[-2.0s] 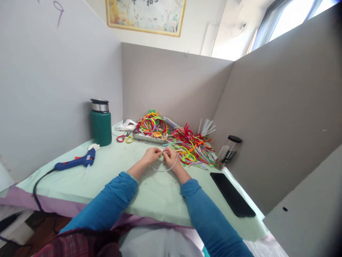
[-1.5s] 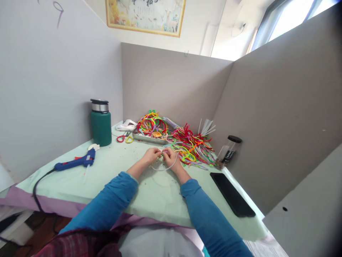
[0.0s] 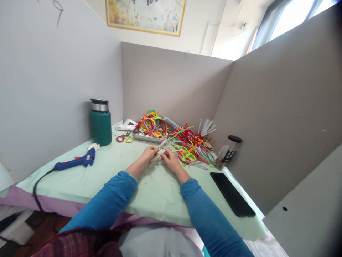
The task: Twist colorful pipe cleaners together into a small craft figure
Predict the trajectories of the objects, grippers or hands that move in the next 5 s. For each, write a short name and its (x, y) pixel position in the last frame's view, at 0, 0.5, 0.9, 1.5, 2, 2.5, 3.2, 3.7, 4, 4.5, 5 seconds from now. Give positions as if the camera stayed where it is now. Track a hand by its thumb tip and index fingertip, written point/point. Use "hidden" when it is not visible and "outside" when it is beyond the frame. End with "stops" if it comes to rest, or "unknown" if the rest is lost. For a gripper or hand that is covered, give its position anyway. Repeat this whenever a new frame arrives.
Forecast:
white plastic hoop: (159, 153) (160, 158) (162, 156) (162, 158) (161, 155) (160, 155) (163, 157) stops
green pipe cleaner: (172, 138) (177, 151) (184, 158) (184, 158) (179, 148) (175, 142) (165, 132) (170, 134) (172, 133) (169, 136) (167, 133)
left hand: (160, 149)/(158, 152) (161, 153)/(159, 155) (162, 151)/(159, 155) (160, 153)/(160, 157) (162, 150)/(160, 154) (163, 152)/(161, 154) (166, 156)/(163, 157) (164, 154)/(163, 157) stops

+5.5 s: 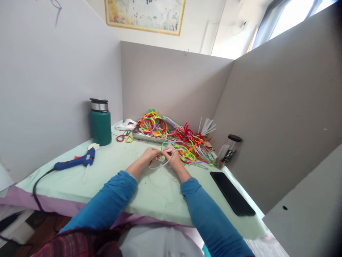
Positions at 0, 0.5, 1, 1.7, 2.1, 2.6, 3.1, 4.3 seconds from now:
green pipe cleaner: (164, 141) (164, 144) (165, 144) (166, 141) (165, 143) (163, 156) stops

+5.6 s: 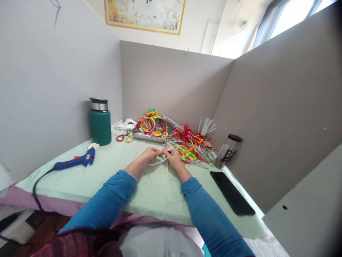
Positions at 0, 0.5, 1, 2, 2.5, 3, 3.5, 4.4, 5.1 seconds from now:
white plastic hoop: (162, 156) (162, 156) (162, 157) (163, 160) (163, 160) (163, 159) (157, 143) (160, 147) (163, 158)
green pipe cleaner: (164, 156) (164, 156) (164, 156) (162, 150) (163, 149) (162, 151) (160, 149) (158, 148) (159, 151)
pale yellow pipe cleaner: (167, 168) (174, 174) (174, 174) (177, 176) (177, 177) (176, 176) (175, 180) (176, 183) (175, 183)
left hand: (164, 151)/(162, 156) (164, 151)/(161, 157) (165, 152)/(161, 156) (164, 154)/(162, 154) (161, 152)/(163, 155) (160, 152)/(161, 156) (156, 147)/(155, 147) (159, 147)/(156, 151) (162, 153)/(159, 156)

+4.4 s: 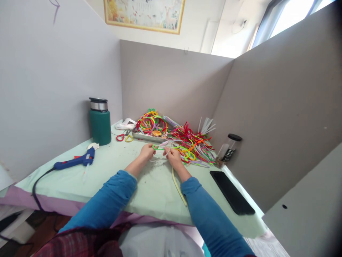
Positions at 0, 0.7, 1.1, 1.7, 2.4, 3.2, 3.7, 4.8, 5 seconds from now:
white plastic hoop: (160, 147) (163, 158) stops
green pipe cleaner: (158, 148) (159, 151) (159, 151) (159, 150) (159, 150) (149, 138) (164, 153) (157, 142) (152, 140)
left hand: (159, 147)/(156, 150) (162, 153)/(159, 155) (165, 149)/(160, 155) (163, 150)/(161, 153) (163, 149)/(161, 155) (150, 135)/(161, 151) (165, 149)/(162, 153) (164, 149)/(160, 153) (162, 149)/(160, 153)

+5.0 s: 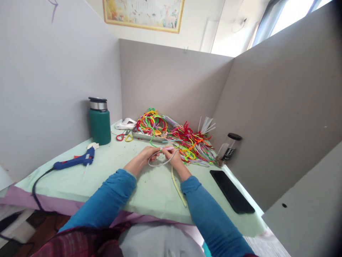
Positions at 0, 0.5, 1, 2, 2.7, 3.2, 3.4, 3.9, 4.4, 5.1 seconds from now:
green pipe cleaner: (152, 139) (158, 141) (155, 140) (155, 138) (156, 140) (156, 141) (156, 141) (156, 144) (161, 155) (163, 155)

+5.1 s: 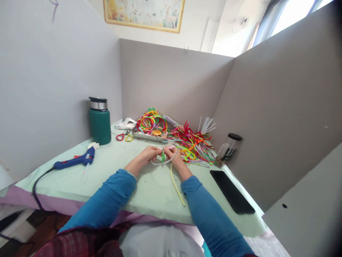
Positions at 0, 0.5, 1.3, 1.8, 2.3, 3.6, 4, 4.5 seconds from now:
green pipe cleaner: (163, 155) (163, 156) (162, 153) (161, 151) (160, 151) (148, 154) (146, 152) (146, 152)
right hand: (164, 148)/(165, 153) (163, 148)/(164, 153) (164, 147)/(165, 153) (164, 148)/(166, 153) (163, 149)/(165, 154) (164, 147)/(164, 153) (160, 155)/(160, 157) (164, 148)/(164, 152)

